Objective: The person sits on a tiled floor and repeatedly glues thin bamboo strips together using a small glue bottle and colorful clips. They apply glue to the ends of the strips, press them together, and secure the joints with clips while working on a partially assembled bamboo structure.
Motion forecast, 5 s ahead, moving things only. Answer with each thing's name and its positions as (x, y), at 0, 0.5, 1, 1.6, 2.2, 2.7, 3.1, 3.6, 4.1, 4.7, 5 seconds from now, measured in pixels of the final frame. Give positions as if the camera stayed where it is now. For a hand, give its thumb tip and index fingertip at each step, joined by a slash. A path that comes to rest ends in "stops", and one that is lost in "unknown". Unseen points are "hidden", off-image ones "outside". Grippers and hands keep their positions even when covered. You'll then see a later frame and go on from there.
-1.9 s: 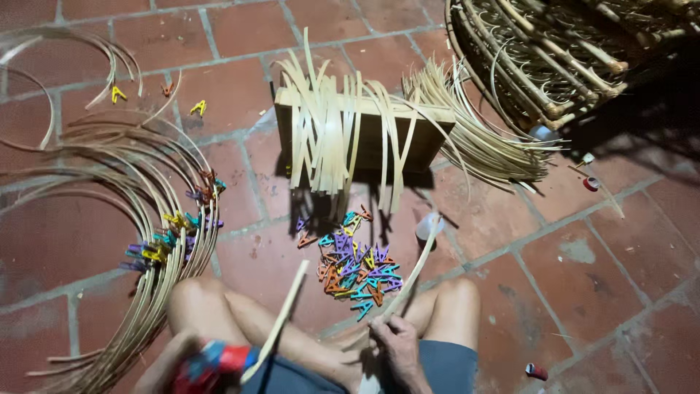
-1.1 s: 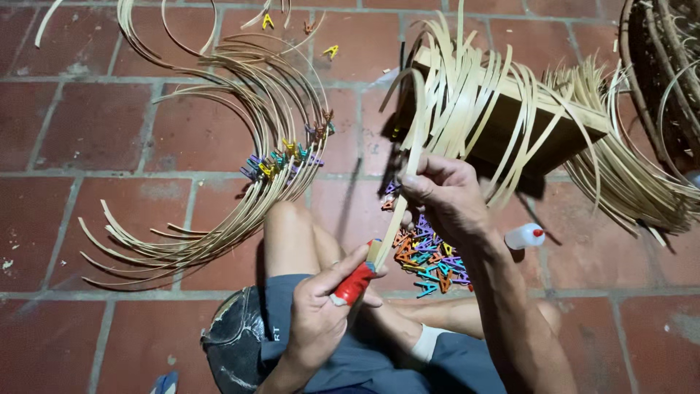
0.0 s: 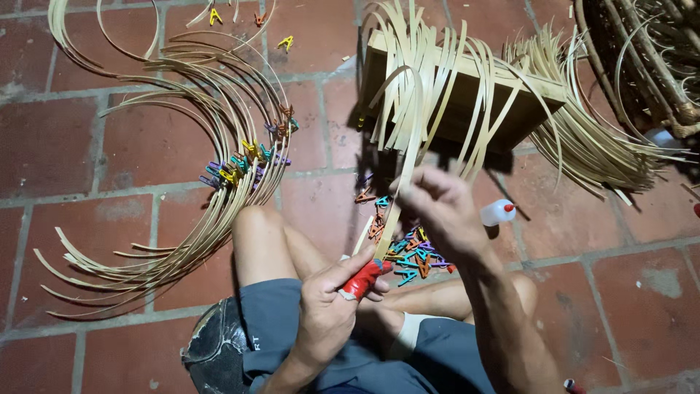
small glue bottle with red nozzle: (498, 212) (498, 212) (498, 212) (498, 212) (492, 212) (476, 231) (461, 238) (466, 240) (474, 245) (499, 221) (496, 219)
thin curved bamboo strip: (380, 254) (393, 256) (388, 329) (385, 328) (378, 329) (399, 295) (406, 299) (414, 298) (415, 295) (388, 293) (396, 283)
thin curved bamboo strip: (415, 142) (413, 152) (379, 162) (388, 169) (375, 162) (400, 172) (413, 176) (419, 175) (421, 177) (385, 179) (394, 172)
left hand: (365, 279)/(373, 246) (372, 287)/(388, 253) (394, 296)/(390, 261) (396, 295)/(390, 256) (392, 300)/(382, 259) (404, 315)/(395, 270) (412, 316)/(408, 271) (423, 316)/(419, 265) (422, 313)/(422, 271) (391, 311)/(385, 270) (396, 303)/(392, 263)
right hand: (402, 200)/(392, 191) (399, 252)/(393, 239) (395, 271)/(385, 246) (482, 244)/(483, 234) (489, 208)/(514, 206) (485, 287)/(511, 241) (481, 306)/(479, 251) (488, 306)/(480, 249) (480, 286)/(487, 240) (495, 229)/(515, 218) (454, 260)/(449, 255)

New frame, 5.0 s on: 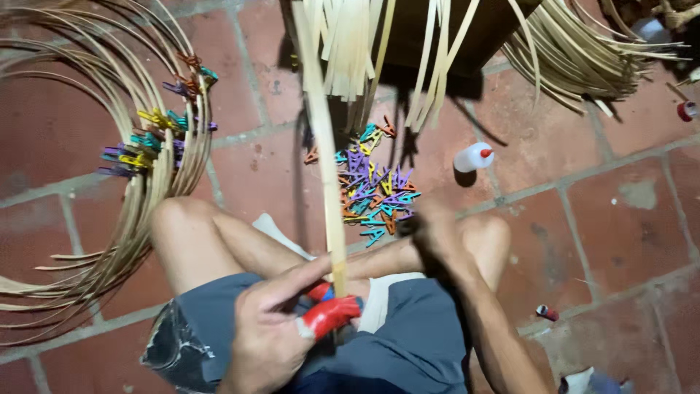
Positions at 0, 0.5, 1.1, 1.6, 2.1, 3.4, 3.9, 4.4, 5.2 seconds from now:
thin curved bamboo strip: (340, 287) (324, 357) (330, 353) (303, 297) (298, 303) (272, 295) (263, 295) (249, 315) outside
thin curved bamboo strip: (325, 142) (329, 142) (331, 152) (346, 142) (356, 157) (331, 159) (352, 151) (347, 143) outside
orange plastic clip: hidden hidden hidden (395, 300) (377, 334) (362, 322) (366, 335) (357, 364) hidden
teal plastic clip: hidden hidden hidden hidden hidden hidden (286, 375) outside outside
left hand: (341, 314)/(335, 261) (332, 318)/(334, 268) (336, 324)/(335, 275) (354, 353)/(357, 304) (356, 369)/(358, 312) (327, 356)/(331, 309) (333, 362)/(339, 339) (313, 376)/(318, 357) (12, 192)/(19, 201)
right hand: (422, 214)/(417, 208) (388, 229)/(392, 223) (398, 222)/(404, 214) (421, 314)/(406, 281) (399, 350)/(385, 317) (364, 240)/(364, 234) (369, 301)/(342, 233) (267, 381)/(207, 297) (375, 218)/(373, 212)

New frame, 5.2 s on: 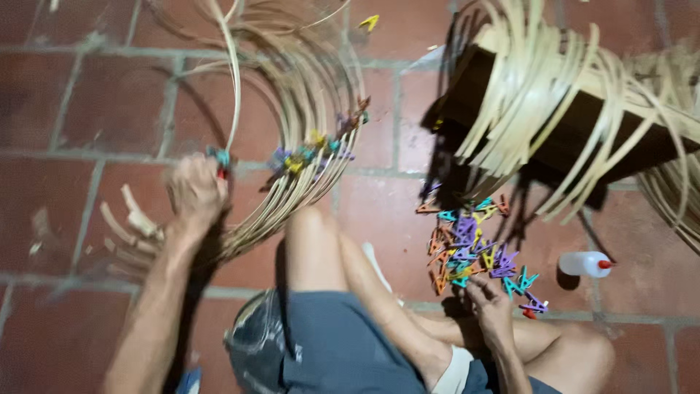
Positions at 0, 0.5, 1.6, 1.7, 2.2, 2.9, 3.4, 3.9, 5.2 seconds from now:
teal plastic clip: (220, 158) (260, 182) (279, 178) stops
thin curved bamboo strip: hidden hidden hidden hidden (534, 97) (606, 83) (375, 193) (389, 274) (453, 306)
thin curved bamboo strip: hidden hidden (559, 93) (558, 90) (577, 85) (658, 79) (452, 171) (485, 132) (534, 190)
left hand: (217, 167)/(216, 175) (251, 199)/(254, 190) (409, 255)/(415, 251) (406, 260)/(411, 256) (403, 258)/(410, 255) (481, 181)/(490, 183) (341, 62)/(361, 58) (312, 73)/(331, 59) (435, 337)/(442, 299)
right hand: (468, 289)/(465, 282) (540, 221)/(535, 220) (535, 128)/(537, 129) (531, 119)/(533, 126) (530, 123)/(526, 128) (593, 168)/(595, 160) (445, 330)/(451, 327) (484, 303)/(488, 303) (530, 222)/(525, 223)

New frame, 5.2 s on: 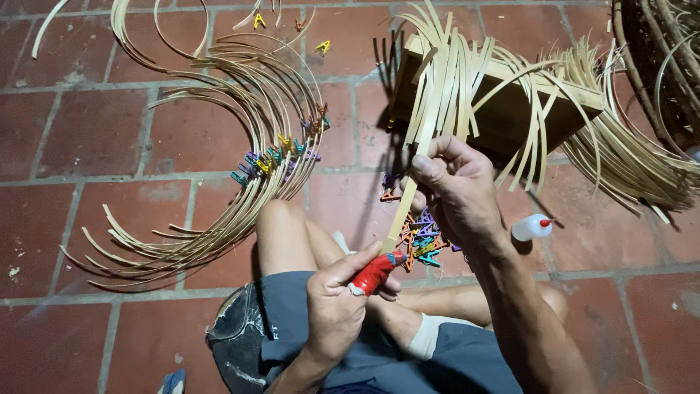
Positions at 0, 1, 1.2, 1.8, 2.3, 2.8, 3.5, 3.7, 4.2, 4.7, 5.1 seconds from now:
small glue bottle with red nozzle: (530, 228) (530, 228) (530, 228) (533, 223) (514, 250) (513, 258) (523, 256) (518, 261) (558, 244) stops
thin curved bamboo strip: (388, 247) (412, 322) (414, 318) (408, 320) (430, 324) (431, 334) (434, 334) (431, 336) (408, 329) (412, 342) (404, 258)
thin curved bamboo strip: (424, 137) (410, 179) (410, 176) (394, 186) (434, 171) (444, 174) (447, 179) (443, 175) (400, 188) (412, 196) (417, 174)
left hand: (378, 276)/(379, 243) (416, 298)/(413, 259) (415, 293)/(413, 257) (404, 295)/(396, 259) (437, 301)/(435, 262) (440, 309)/(440, 268) (448, 313)/(445, 268) (444, 316)/(441, 273) (401, 319)/(396, 276) (414, 323)/(410, 287) (426, 318)/(421, 281)
right hand: (423, 159)/(422, 163) (447, 265)/(439, 239) (524, 237)/(533, 234) (521, 226)/(542, 221) (507, 295)/(523, 240) (514, 307)/(510, 248) (535, 292)/(514, 252) (521, 298)/(528, 245) (545, 250)/(570, 242) (481, 281)/(486, 276) (496, 283)/(494, 266)

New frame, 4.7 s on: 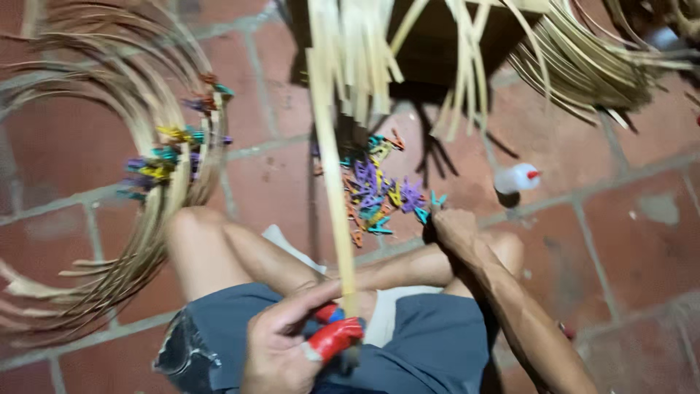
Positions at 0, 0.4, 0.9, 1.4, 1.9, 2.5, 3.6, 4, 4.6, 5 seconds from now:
thin curved bamboo strip: (351, 359) (326, 268) (316, 279) (317, 333) (278, 290) (281, 272) outside (12, 293) hidden hidden
thin curved bamboo strip: (331, 175) (324, 155) (334, 157) (280, 150) (326, 149) (350, 130) outside hidden hidden hidden
purple plastic clip: hidden (425, 247) (396, 305) (353, 310) (366, 330) hidden (26, 175) hidden hidden hidden
orange plastic clip: hidden hidden hidden hidden hidden (285, 324) outside (116, 188) (121, 183) (121, 183)
left hand: (352, 335)/(344, 290) (359, 341)/(349, 294) (354, 354)/(348, 307) (317, 358)/(307, 309) (337, 365)/(326, 325) (334, 372)/(337, 352) (5, 211)/(4, 216) (145, 210)/(147, 200) (104, 207)/(108, 208) (260, 217)/(267, 207)
right hand: (441, 223)/(445, 217) (448, 248)/(446, 225) (426, 309)/(421, 272) (360, 232)/(364, 224) (363, 233)/(360, 223) (336, 336)/(316, 320) (418, 238)/(418, 229) (410, 235)/(412, 225) (392, 69)/(404, 65) (389, 65)/(400, 60)

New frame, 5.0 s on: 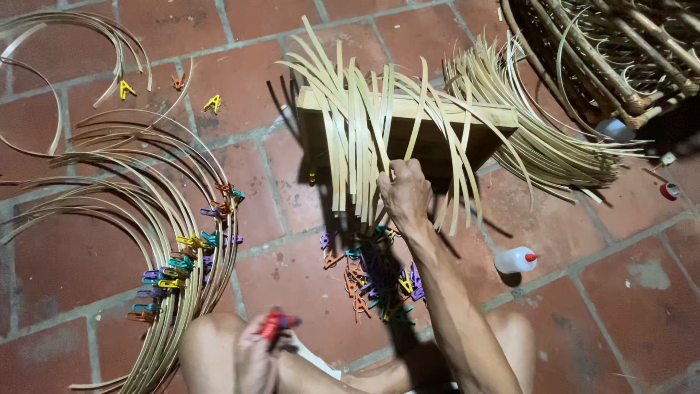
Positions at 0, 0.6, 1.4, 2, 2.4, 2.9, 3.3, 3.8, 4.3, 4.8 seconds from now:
thin curved bamboo strip: hidden hidden hidden (347, 141) (346, 137) (73, 53) (295, 349) (313, 383) (327, 381) (340, 371)
thin curved bamboo strip: (385, 126) (381, 117) (384, 132) (394, 129) (411, 135) (294, 205) (343, 192) (323, 221) (335, 233) (367, 243)
left hand: (269, 324)/(275, 312) (304, 313)/(311, 310) (304, 233)/(306, 220) (351, 198)/(341, 184) (321, 189)/(333, 191) (74, 205)/(104, 190) outside/(281, 368) outside/(302, 370) outside/(317, 376) outside/(326, 379)
right hand: (383, 173)/(392, 167) (354, 158)/(364, 165) (380, 189)/(383, 180) (392, 205)/(391, 202) (407, 268)/(406, 268) (371, 327)/(369, 329) (348, 255)/(342, 250) (324, 268)/(322, 266) (337, 329)/(321, 298) (364, 330)/(363, 320)

